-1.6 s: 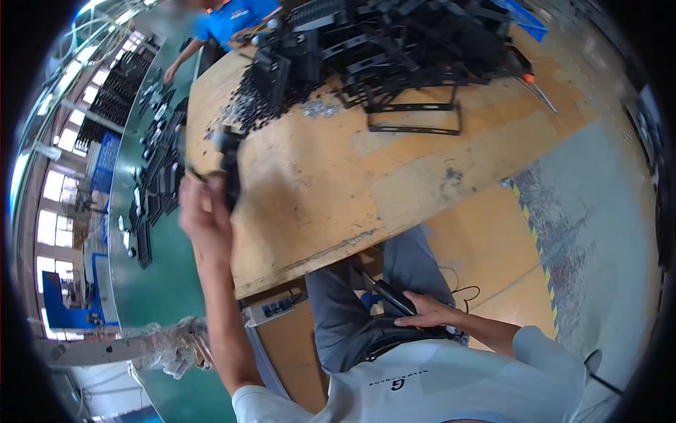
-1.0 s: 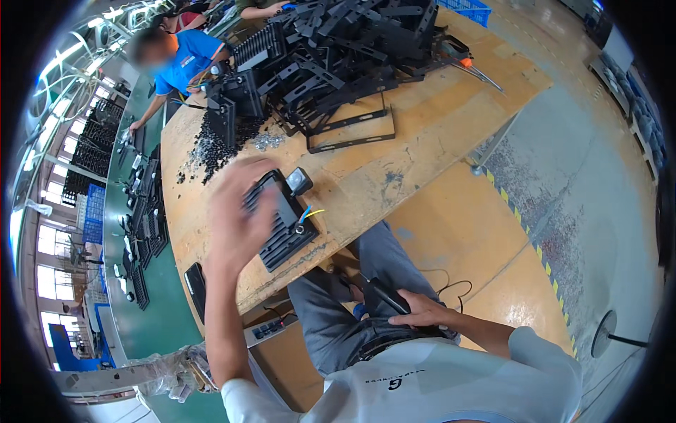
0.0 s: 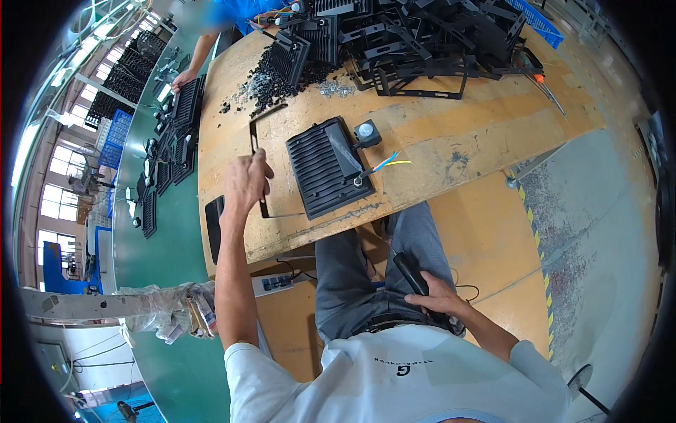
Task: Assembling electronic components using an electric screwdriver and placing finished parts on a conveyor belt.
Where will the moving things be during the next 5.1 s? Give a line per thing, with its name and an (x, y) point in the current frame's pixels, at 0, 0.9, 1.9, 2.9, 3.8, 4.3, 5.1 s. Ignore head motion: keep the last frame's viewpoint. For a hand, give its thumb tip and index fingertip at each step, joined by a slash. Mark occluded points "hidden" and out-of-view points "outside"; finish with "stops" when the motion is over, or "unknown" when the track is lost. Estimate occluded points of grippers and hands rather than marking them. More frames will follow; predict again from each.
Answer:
black U-shaped metal bracket: (257, 159) (298, 178) (303, 173) stops
black electric screwdriver: (414, 277) (408, 275) (410, 276) (410, 274) (364, 269) stops
small black screw: hidden hidden hidden hidden (292, 203) (310, 218) (318, 216)
left hand: (259, 150)/(269, 179) (296, 151)/(289, 179) (268, 118)/(269, 115) (275, 121)/(277, 118) (287, 207)/(291, 196) (301, 220)/(309, 212) (317, 221)/(324, 217)
right hand: (406, 300)/(418, 276) (400, 299)/(413, 275) (402, 299)/(413, 275) (403, 300)/(417, 272) (359, 316)/(360, 266) (360, 319)/(356, 274) (359, 306)/(365, 255)

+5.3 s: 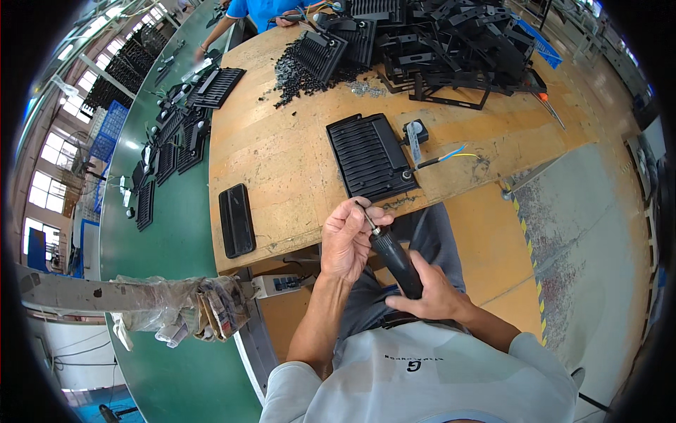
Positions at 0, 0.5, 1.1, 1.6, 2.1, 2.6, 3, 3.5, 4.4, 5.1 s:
black electric screwdriver: (397, 263) (407, 256) (411, 262) (410, 265) (427, 262) (422, 260) (420, 257) (413, 252) (409, 251) (411, 257)
small black screw: (358, 203) (370, 196) (374, 212) (376, 212) (395, 204) (389, 202) (389, 198) (384, 192) (381, 193) (386, 198)
left hand: (355, 208)/(365, 202) (330, 135)/(331, 129) (347, 94)/(347, 89) (334, 92)/(332, 91) (360, 141)/(360, 139) (380, 171)/(381, 167) (379, 172)/(380, 169) (378, 185)/(379, 181) (378, 197)/(378, 188) (378, 201)/(384, 193)
right hand: (391, 310)/(391, 264) (399, 294)/(404, 241) (404, 299)/(408, 252) (403, 297)/(411, 265) (418, 297)/(419, 268) (414, 296)/(415, 269) (411, 292)/(414, 269) (404, 289)/(407, 256) (399, 289)/(402, 258) (400, 291)/(401, 262)

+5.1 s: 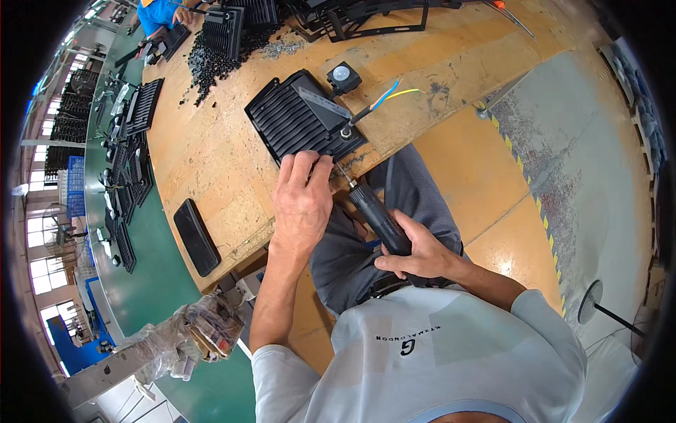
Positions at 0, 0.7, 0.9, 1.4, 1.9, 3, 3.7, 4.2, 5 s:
black floodlight with motion sensor: (306, 121) (306, 121) (306, 121) (306, 121) (306, 121) (296, 123) (276, 153) (299, 161) (308, 126)
black U-shaped metal bracket: (267, 144) (267, 142) (265, 142) (263, 143) (265, 144) (257, 141) (240, 131) (309, 116) (343, 102)
black electric screwdriver: (381, 220) (383, 217) (381, 217) (383, 216) (388, 224) (411, 226) (415, 231) (415, 237) (407, 237)
left hand: (324, 169)/(327, 160) (326, 165)/(323, 158) (324, 164)/(323, 157) (322, 164)/(318, 149) (318, 171)/(322, 149) (309, 171)/(315, 152) (344, 227)/(288, 210) (280, 210)/(277, 190) (191, 136)/(188, 130)
right hand: (377, 263)/(373, 226) (379, 262)/(376, 225) (379, 262)/(374, 223) (380, 262)/(379, 229) (381, 262)/(377, 231) (412, 265)/(413, 212) (414, 267)/(412, 238) (413, 272)/(409, 243) (420, 275)/(403, 238)

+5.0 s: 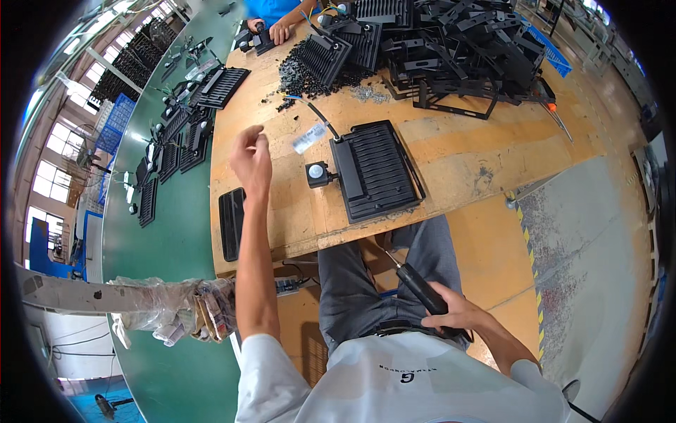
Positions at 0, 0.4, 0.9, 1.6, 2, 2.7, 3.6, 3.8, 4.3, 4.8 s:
black electric screwdriver: (423, 290) (424, 294) (418, 282) (402, 279) (405, 280) (404, 270) (427, 261) (427, 262) stops
small black screw: hidden hidden hidden (356, 219) (363, 216) (375, 207) (401, 203) (401, 202) (402, 206) (401, 208)
left hand: (270, 136)/(268, 129) (291, 119)/(289, 117) (283, 179)/(284, 170) (345, 221)/(354, 212) (354, 220)/(365, 215) (371, 211)/(384, 206) (362, 96)/(363, 92) (359, 95)/(359, 92) (358, 78)/(347, 81) (353, 95)/(358, 93)
right hand: (425, 324)/(417, 291) (419, 326)/(424, 296) (414, 329)/(410, 291) (396, 324)/(404, 285) (406, 326)/(398, 293) (394, 314)/(401, 267) (414, 299)/(421, 261) (414, 299)/(422, 257) (413, 300)/(422, 265) (412, 304)/(421, 269)

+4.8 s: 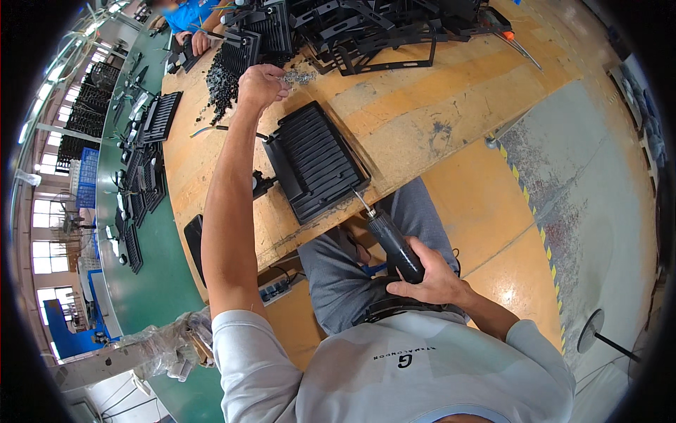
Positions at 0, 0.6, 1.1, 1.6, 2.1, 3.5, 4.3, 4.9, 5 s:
black floodlight with motion sensor: (314, 163) (314, 163) (324, 156) stops
black U-shaped metal bracket: (349, 143) (349, 143) (354, 130) stops
black electric screwdriver: (396, 246) (401, 261) (406, 258) (408, 246) (406, 242) (399, 240) (399, 240) (405, 239) (404, 238)
small black screw: (354, 190) (349, 204) (360, 201) (359, 190) (351, 189) (347, 185) (346, 186) stops
left hand: (279, 83)/(284, 78) (310, 166)/(308, 163) (328, 188)/(326, 182) (336, 185)/(332, 180) (338, 185)/(333, 180) (335, 185)/(339, 177) (318, 143)/(334, 126) (312, 207)/(354, 132) (314, 211)/(356, 130)
right hand: (389, 290)/(393, 249) (397, 305)/(392, 266) (403, 303)/(403, 266) (406, 289)/(405, 255) (410, 280)/(398, 255) (400, 281)/(393, 248) (401, 281)/(391, 245) (406, 277)/(401, 248) (406, 278)/(400, 248)

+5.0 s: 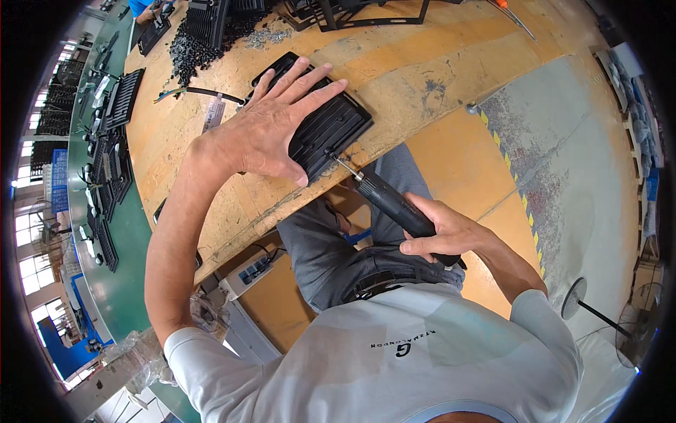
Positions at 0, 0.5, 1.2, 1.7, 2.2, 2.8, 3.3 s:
black floodlight with motion sensor: (308, 117) (309, 116) (311, 112) (308, 116) (299, 185) (250, 421) hidden
black U-shaped metal bracket: (339, 87) (340, 85) (343, 81) (327, 76) (315, 140) (228, 421) hidden
black electric screwdriver: (397, 206) (396, 217) (395, 215) (449, 200) (398, 234) (354, 261) (339, 282)
left hand: (294, 180)/(341, 87) (297, 186)/(345, 98) (299, 188)/(349, 93) (330, 177)/(327, 102) (316, 229)/(315, 202) (269, 420)/(253, 421) outside
right hand: (402, 250)/(392, 217) (396, 262)/(387, 227) (394, 264)/(394, 227) (437, 247)/(451, 198) (409, 270)/(404, 237) (378, 276)/(368, 261) (362, 306)/(353, 280)

